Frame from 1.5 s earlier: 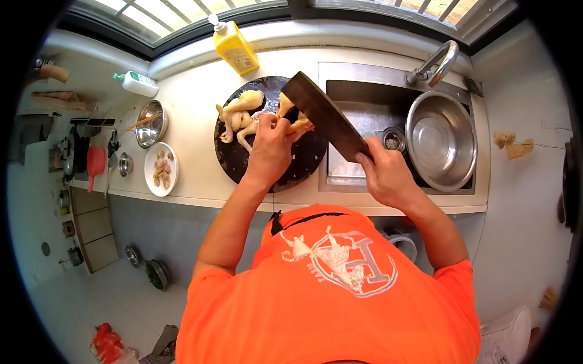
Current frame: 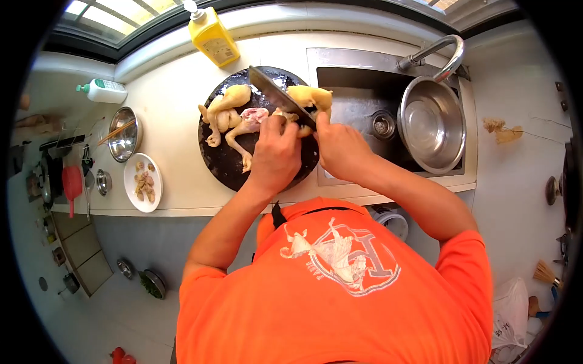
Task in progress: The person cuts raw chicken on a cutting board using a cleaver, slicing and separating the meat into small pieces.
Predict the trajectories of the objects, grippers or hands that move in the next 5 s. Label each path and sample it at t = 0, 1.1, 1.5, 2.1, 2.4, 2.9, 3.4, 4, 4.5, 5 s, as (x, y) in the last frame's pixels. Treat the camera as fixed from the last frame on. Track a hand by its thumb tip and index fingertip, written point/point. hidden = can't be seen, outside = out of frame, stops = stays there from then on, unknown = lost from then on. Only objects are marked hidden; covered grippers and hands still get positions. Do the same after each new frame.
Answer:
cleaver: (284, 98) (289, 99) (299, 101) (300, 85) (306, 97) (264, 88) (272, 100) (277, 97) (293, 91) (300, 104)
large yellow chicken body: (308, 98) (297, 85) (302, 73) (309, 74) (298, 73) (303, 80) (290, 86) (278, 77) stops
bony chicken back piece: (295, 126) (286, 113) (283, 99) (293, 98) (283, 102) (288, 110) (280, 118) (277, 114) stops
left hand: (291, 137)/(292, 129) (284, 122)/(282, 114) (298, 8)/(264, 36) (296, 108)/(279, 90) (286, 112)/(269, 97) (296, 113)/(278, 105) (291, 118)/(272, 105) (274, 110)/(257, 104) (278, 35)/(267, 51) (270, 11)/(260, 33)
right hand: (318, 139)/(328, 133) (332, 132)/(336, 126) (325, 129)/(335, 122) (330, 113)/(339, 107) (345, 122)/(350, 113) (310, 115)/(308, 104) (324, 129)/(322, 119) (322, 120)/(321, 116) (319, 109)/(318, 104) (322, 120)/(321, 115)

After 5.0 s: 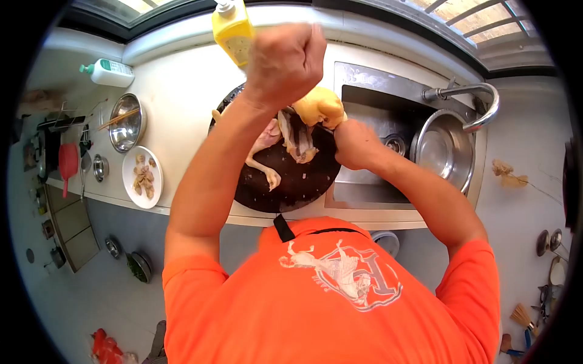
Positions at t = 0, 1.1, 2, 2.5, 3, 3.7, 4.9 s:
cleaver: (324, 128) (321, 101) (290, 105) (280, 109) (325, 130) (308, 115) (338, 141)
large yellow chicken body: (319, 107) (340, 85) (294, 87) (283, 110) (286, 97) (282, 109) (287, 101)
bony chicken back piece: (297, 138) (289, 114) (301, 137) (294, 137) (294, 140) (299, 140) (300, 144)
left hand: (322, 28)/(303, 52) (281, 121)/(271, 115) (276, 131)/(268, 135) (266, 137)/(260, 145) (265, 137)/(260, 144) (270, 143)/(265, 145) (275, 156)/(270, 161)
right hand: (344, 151)/(344, 144) (346, 138)/(351, 137) (337, 139)/(338, 129) (332, 141)/(343, 130) (369, 152)/(376, 144) (353, 151)/(364, 143) (373, 163)/(382, 153)

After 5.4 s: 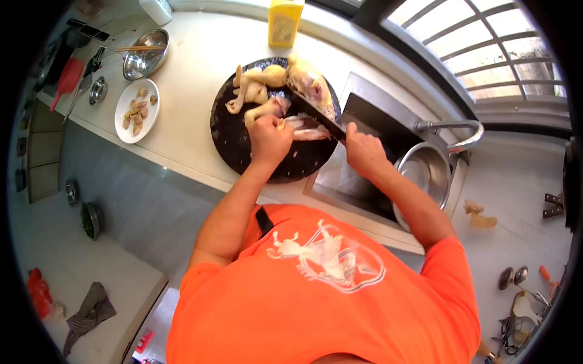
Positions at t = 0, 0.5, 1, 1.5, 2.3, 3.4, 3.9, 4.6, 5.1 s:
cleaver: (317, 115) (333, 132) (387, 109) (388, 161) (381, 169) (354, 141) (291, 145) (239, 125) (239, 122)
large yellow chicken body: (311, 86) (327, 86) (366, 86) (378, 91) (370, 81) (322, 109) stops
bony chicken back piece: (305, 129) (291, 135) (301, 80) (299, 91) stops
chicken leg with pink cut end: (266, 109) (266, 109) (266, 109) (266, 109) (266, 109) (250, 123) (228, 144) (241, 164) (225, 167)
left hand: (285, 122)/(279, 128) (273, 130)/(266, 131) (293, 69)/(283, 72) (378, 103)/(358, 79) (374, 90)/(361, 62) (244, 138)/(232, 130) (233, 143)/(238, 150) (238, 153)/(242, 163) (241, 159)/(241, 167)
right hand: (351, 143)/(353, 138) (357, 163)/(364, 157) (389, 138)/(394, 140) (386, 186)/(388, 189) (380, 193)/(381, 194) (347, 180)/(355, 175) (312, 182)/(317, 173) (283, 146)/(282, 139) (282, 140)/(280, 133)

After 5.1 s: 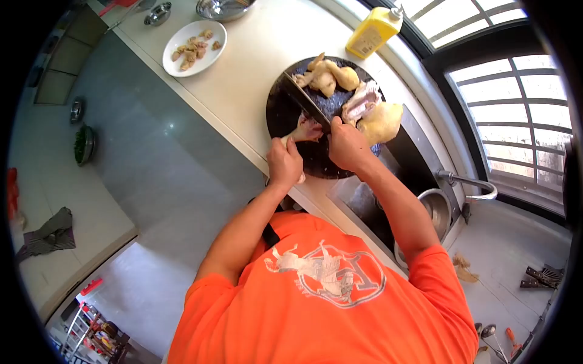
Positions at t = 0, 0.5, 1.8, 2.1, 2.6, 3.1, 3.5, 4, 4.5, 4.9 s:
cleaver: (305, 102) (329, 138) (314, 116) (308, 92) (304, 82) (311, 91) (301, 121) (332, 109) (290, 105) (300, 53)
chicken leg with pink cut end: (302, 132) (282, 122) (274, 119) (297, 133) (296, 132) (298, 134) (293, 136) (295, 124) (289, 129) (294, 125)
left hand: (291, 137)/(286, 145) (266, 122)/(268, 137) (265, 129)/(266, 141) (286, 139)/(280, 151) (288, 140)/(282, 151) (288, 140)/(281, 151) (284, 137)/(278, 149) (286, 123)/(278, 132) (284, 130)/(279, 139) (285, 130)/(279, 140)
right hand: (338, 136)/(339, 129) (354, 171)/(362, 162) (339, 149)/(345, 142) (329, 134)/(339, 128) (324, 137)/(327, 126) (330, 132)/(342, 123) (330, 161)/(333, 148) (348, 143)/(357, 134) (324, 138)/(324, 126) (320, 101)/(334, 91)

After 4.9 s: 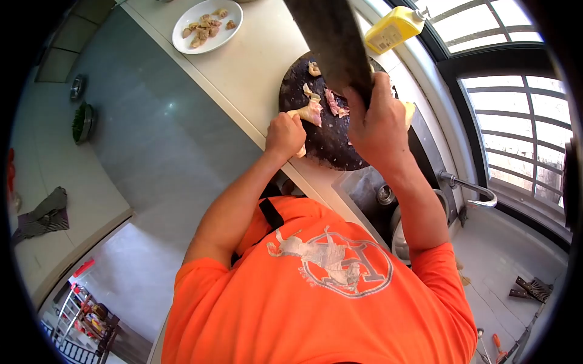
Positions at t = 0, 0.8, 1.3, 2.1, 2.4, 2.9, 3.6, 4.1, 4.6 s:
cleaver: (332, 41) (302, 94) (333, 120) (319, 84) (317, 106) (319, 75) (325, 60) (308, 115) (330, 102)
chicken leg with pink cut end: (307, 113) (304, 123) (294, 107) (315, 128) (305, 128) (314, 122) (307, 121) (302, 132) (311, 132)
left hand: (297, 117)/(290, 127) (303, 126)/(300, 140) (290, 110)/(293, 123) (321, 139)/(318, 152) (312, 140)/(311, 147) (316, 140)/(317, 147) (297, 131)/(291, 131) (294, 131)/(290, 128) (297, 133)/(295, 134)
right hand: (347, 92)/(363, 84) (329, 125)/(333, 117) (351, 152)/(362, 146) (334, 130)/(343, 123) (337, 143)/(348, 137) (329, 127)/(340, 118) (343, 119)/(354, 112) (341, 152)/(344, 142) (347, 146)/(357, 137)

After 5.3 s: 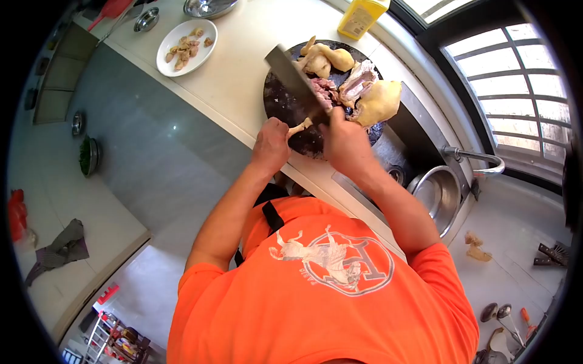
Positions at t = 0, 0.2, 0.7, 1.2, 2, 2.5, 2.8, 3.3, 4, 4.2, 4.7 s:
cleaver: (298, 85) (292, 104) (299, 88) (288, 97) (319, 94) (310, 81) (297, 74) (295, 70) (297, 92) (312, 100) (329, 118)
chicken leg with pink cut end: (299, 128) (292, 129) (300, 122) (296, 125) (303, 111) (307, 112) (302, 111) (302, 112) (294, 110) (287, 105) (302, 112)
left hand: (286, 134)/(286, 134) (283, 132)/(282, 129) (296, 125)/(292, 122) (292, 124)/(291, 124) (297, 123)/(293, 117) (312, 117)/(299, 114) (300, 119)/(295, 116) (301, 119)/(297, 117) (293, 107)/(288, 110) (285, 103)/(285, 107) (286, 120)/(283, 115)
right hand: (327, 132)/(334, 124) (324, 141)/(328, 130) (327, 130)/(336, 123) (322, 127)/(324, 119) (340, 130)/(349, 127) (334, 116)/(344, 113) (322, 111)/(331, 102) (318, 103)/(327, 97) (331, 126)/(333, 114) (339, 133)/(344, 127) (346, 154)/(354, 151)

